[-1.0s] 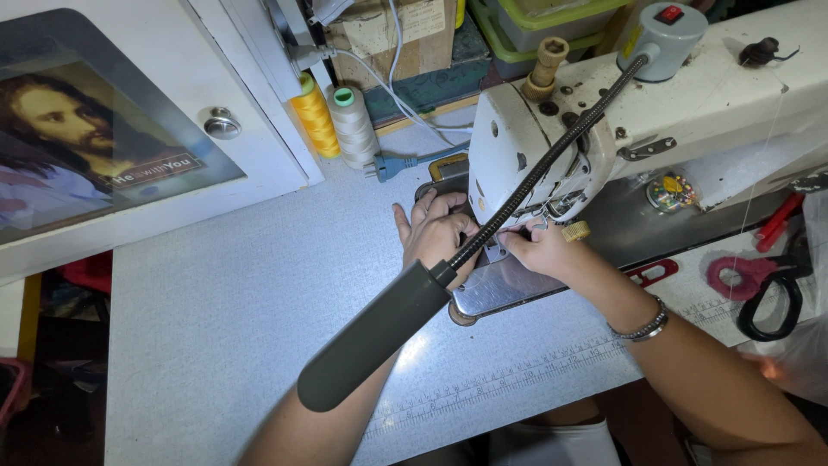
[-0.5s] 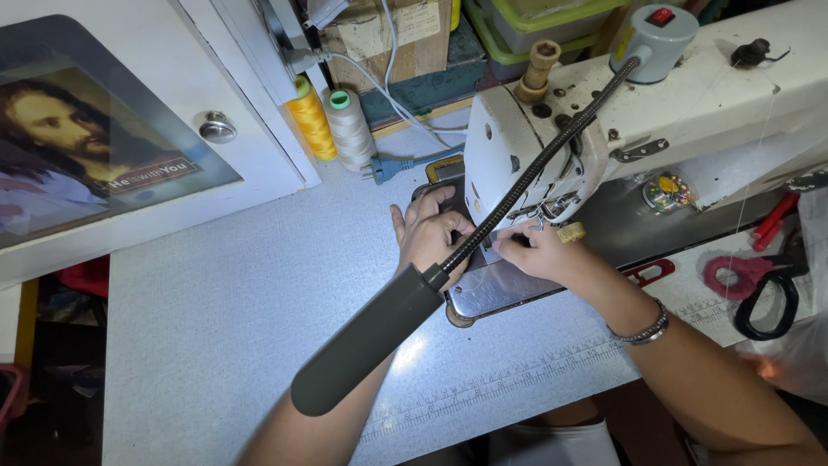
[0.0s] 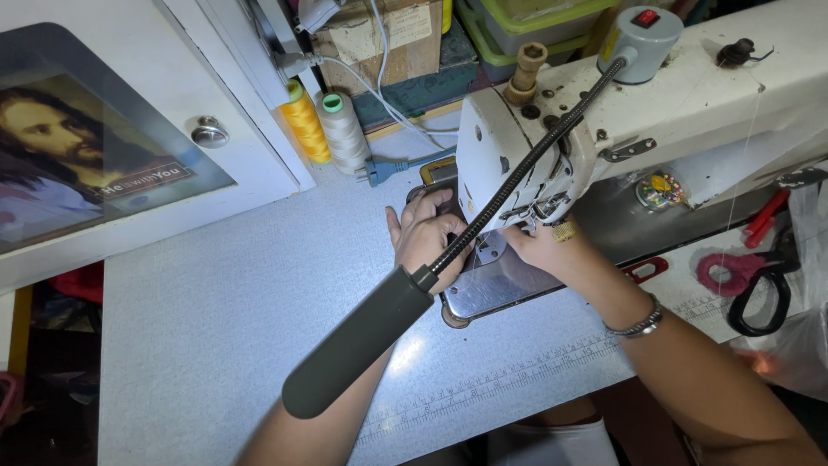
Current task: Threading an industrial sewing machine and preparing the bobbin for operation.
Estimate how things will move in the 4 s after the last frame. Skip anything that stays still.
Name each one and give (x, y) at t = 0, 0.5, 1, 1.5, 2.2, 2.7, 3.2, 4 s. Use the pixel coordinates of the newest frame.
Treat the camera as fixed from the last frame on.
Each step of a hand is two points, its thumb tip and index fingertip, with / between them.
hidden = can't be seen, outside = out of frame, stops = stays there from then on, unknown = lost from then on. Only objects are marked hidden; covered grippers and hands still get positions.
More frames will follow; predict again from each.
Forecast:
left hand: (469, 241)/(471, 240) (472, 242)/(472, 240) (473, 242)/(471, 238) (476, 242)/(471, 238) (468, 239)/(472, 236) (471, 238)/(471, 222) (476, 240)/(474, 237) (471, 245)/(474, 243)
right hand: (507, 221)/(506, 196) (489, 238)/(497, 240) (489, 245)/(495, 242) (489, 237)/(495, 237) (488, 235)/(494, 240) (484, 234)/(500, 245) (485, 238)/(498, 250) (502, 223)/(511, 223)

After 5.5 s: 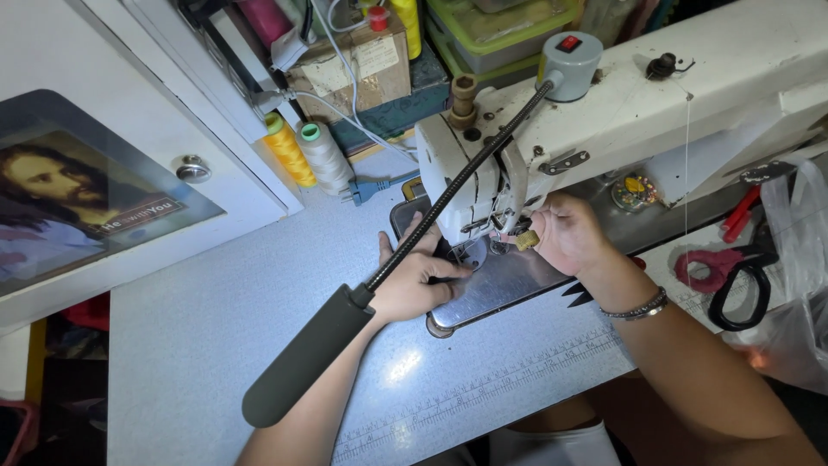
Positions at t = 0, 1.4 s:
thin white sewing thread: (511, 236) (463, 260)
left hand: (457, 291)/(473, 273) (444, 274)/(453, 258)
right hand: (532, 207)/(512, 200) (491, 263)/(470, 266)

